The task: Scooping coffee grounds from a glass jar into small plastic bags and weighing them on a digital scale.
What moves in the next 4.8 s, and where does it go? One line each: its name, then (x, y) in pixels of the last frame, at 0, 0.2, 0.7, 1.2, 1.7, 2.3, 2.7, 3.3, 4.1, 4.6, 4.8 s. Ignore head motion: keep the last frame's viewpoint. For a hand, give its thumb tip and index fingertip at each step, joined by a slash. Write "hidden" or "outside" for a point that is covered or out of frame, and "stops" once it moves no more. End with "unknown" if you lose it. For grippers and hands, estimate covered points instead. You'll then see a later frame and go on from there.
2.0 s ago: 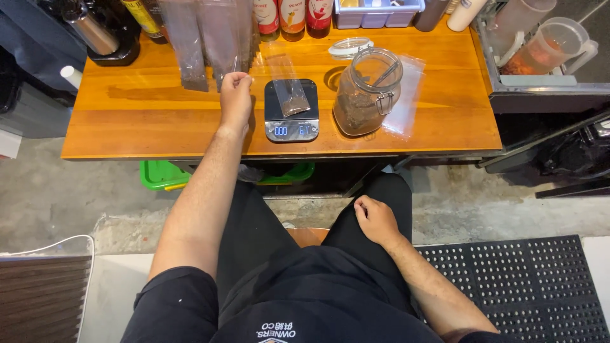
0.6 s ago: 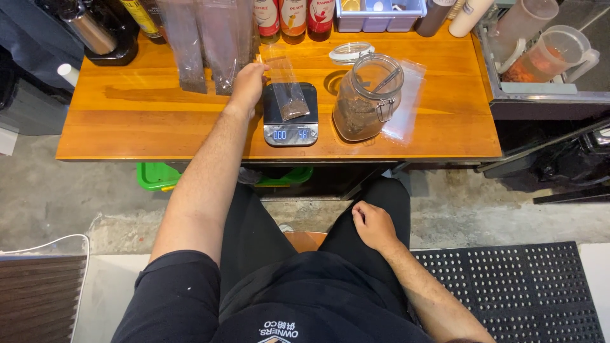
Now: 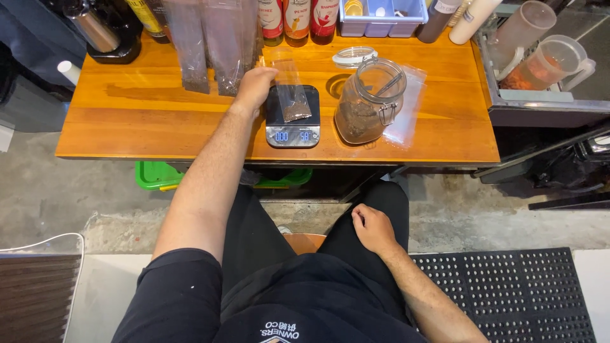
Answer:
small clear plastic bag with coffee grounds: (291, 92) (290, 91) (289, 92) (293, 100) (289, 110) (306, 120) (305, 122) (311, 126) (311, 132) (312, 139) (312, 139)
long metal spoon: (388, 85) (388, 85) (388, 85) (380, 92) (381, 82) (378, 91) (402, 80) (432, 67) (395, 81) (379, 90) (380, 92)
left hand: (287, 73)/(286, 71) (283, 74)/(283, 74) (279, 75)/(285, 60) (290, 96)/(288, 98) (286, 108)/(282, 112) (304, 115)/(304, 119) (304, 117)/(302, 121) (314, 122)/(313, 126) (317, 127)/(312, 127) (321, 132)/(319, 124) (321, 131)/(320, 124)
right hand: (355, 215)/(353, 218) (355, 215)/(354, 217) (396, 166)/(392, 172) (396, 85)/(393, 84) (383, 63)/(391, 72) (382, 78)/(377, 91) (433, 51)/(418, 61) (481, 54)/(467, 53) (443, 52)/(429, 60) (422, 50)/(408, 64) (423, 53)/(410, 66)

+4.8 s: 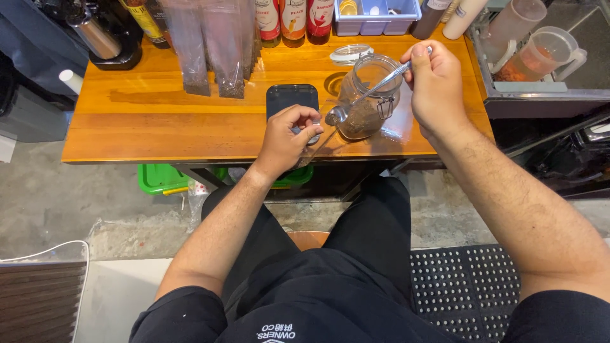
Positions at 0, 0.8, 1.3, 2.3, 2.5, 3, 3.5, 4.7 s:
small clear plastic bag with coffee grounds: (313, 135) (307, 126) (271, 103) (278, 109) (278, 109) (278, 109) (279, 109) (186, 66)
long metal spoon: (377, 87) (424, 50) (357, 75) (357, 75) (357, 75) (357, 75) (357, 75) hidden
left hand: (322, 127)/(320, 120) (310, 122)/(309, 118) (254, 74)/(258, 76) (229, 112)/(216, 109) (246, 110)/(238, 104) (254, 106)/(253, 101) (256, 103)/(255, 99) (178, 85)/(174, 65)
right hand: (418, 47)/(406, 60) (472, 29)/(464, 29) (431, 84)/(431, 78) (374, 203)/(374, 202) (372, 204)/(373, 203) (370, 205)/(371, 206) (371, 205)/(371, 206) (374, 206)/(371, 211)

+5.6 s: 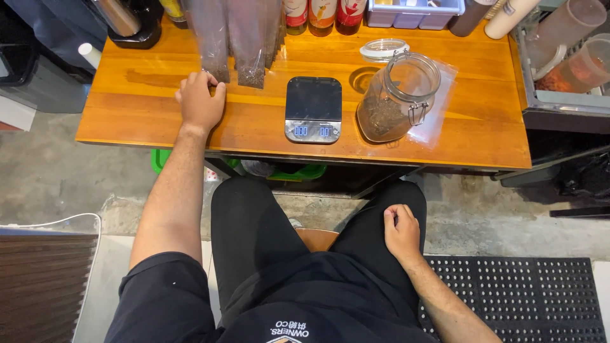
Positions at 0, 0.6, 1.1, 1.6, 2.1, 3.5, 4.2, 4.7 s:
empty small clear plastic bag: (436, 106) (436, 106) (436, 106) (435, 110) (432, 121) (340, 223) (340, 218) (338, 207)
left hand: (223, 85)/(214, 87) (228, 93)/(222, 86) (230, 114)/(224, 107) (231, 115)/(225, 108) (228, 113)/(222, 106) (337, 227)/(336, 225) (330, 218)/(331, 224) (330, 215)/(325, 213)
right hand: (387, 211)/(387, 215) (411, 193)/(409, 197) (427, 144)/(431, 143) (419, 154)/(423, 148) (463, 134)/(457, 134) (346, 219)/(346, 226) (353, 210)/(346, 218) (345, 220)/(347, 204)

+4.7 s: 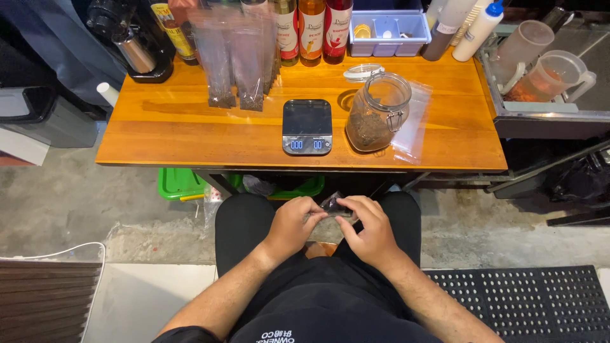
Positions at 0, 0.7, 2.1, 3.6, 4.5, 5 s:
empty small clear plastic bag: (332, 206) (333, 208) (316, 201) (317, 200) (315, 227) (321, 223)
left hand: (325, 216)/(321, 214) (325, 216)/(320, 216) (292, 200)/(296, 198) (293, 194)/(296, 199) (326, 250)/(329, 231) (312, 236)/(315, 222)
right hand: (338, 217)/(339, 201) (335, 220)/(332, 214) (356, 203)/(342, 200) (355, 205)/(344, 192) (325, 236)/(320, 236) (331, 231)/(318, 215)

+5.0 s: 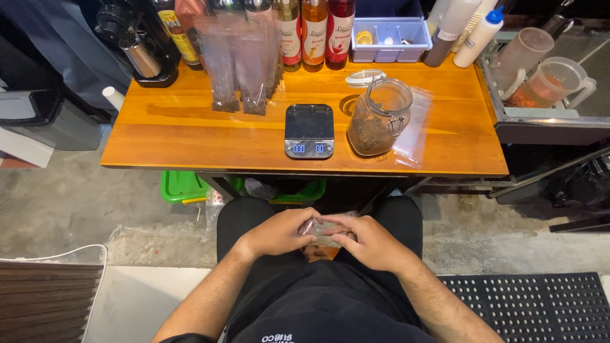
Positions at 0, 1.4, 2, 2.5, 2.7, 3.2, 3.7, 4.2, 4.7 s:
empty small clear plastic bag: (324, 227) (336, 220) (334, 216) (334, 219) (333, 222) (329, 230) (326, 223) (324, 216) (320, 215)
left hand: (315, 239)/(318, 226) (323, 230)/(332, 204) (321, 224)/(329, 205) (320, 224)/(329, 205) (315, 228)/(327, 208) (317, 241)/(325, 228) (320, 233)/(319, 224) (316, 225)/(321, 210) (313, 229)/(322, 201)
right hand: (334, 235)/(321, 219) (337, 232)/(323, 216) (338, 229)/(327, 214) (338, 236)/(326, 210) (336, 237)/(318, 226) (333, 249)/(316, 238) (337, 234)/(323, 216) (336, 234)/(321, 207) (340, 237)/(325, 205)

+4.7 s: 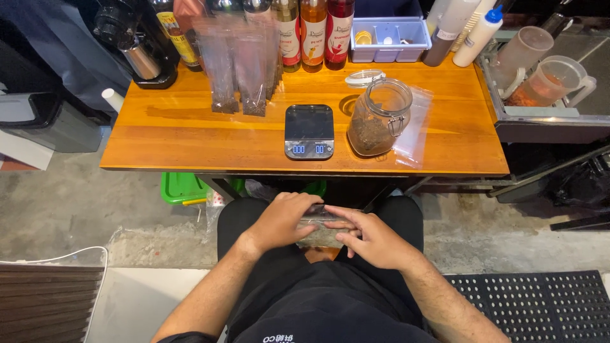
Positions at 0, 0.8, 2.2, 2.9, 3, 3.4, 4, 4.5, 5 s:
long metal spoon: hidden hidden hidden hidden hidden (373, 100) (376, 104) (380, 104) (408, 93)
empty small clear plastic bag: (319, 215) (331, 215) (331, 216) (321, 191) (321, 190) (321, 189) (326, 189) (326, 189) (333, 163)
left hand: (312, 229)/(321, 201) (324, 224)/(331, 205) (322, 223)/(325, 211) (314, 207)/(314, 193) (314, 205)/(314, 191) (314, 204)/(314, 189) (319, 204)/(318, 190) (319, 204)/(319, 189) (324, 178)/(323, 163)
right hand: (339, 236)/(324, 205) (342, 231)/(327, 215) (340, 232)/(329, 211) (400, 91)/(400, 84) (383, 94)/(376, 79) (372, 97)/(372, 94) (374, 98)/(374, 104) (376, 94)/(384, 105) (428, 69)/(418, 80)

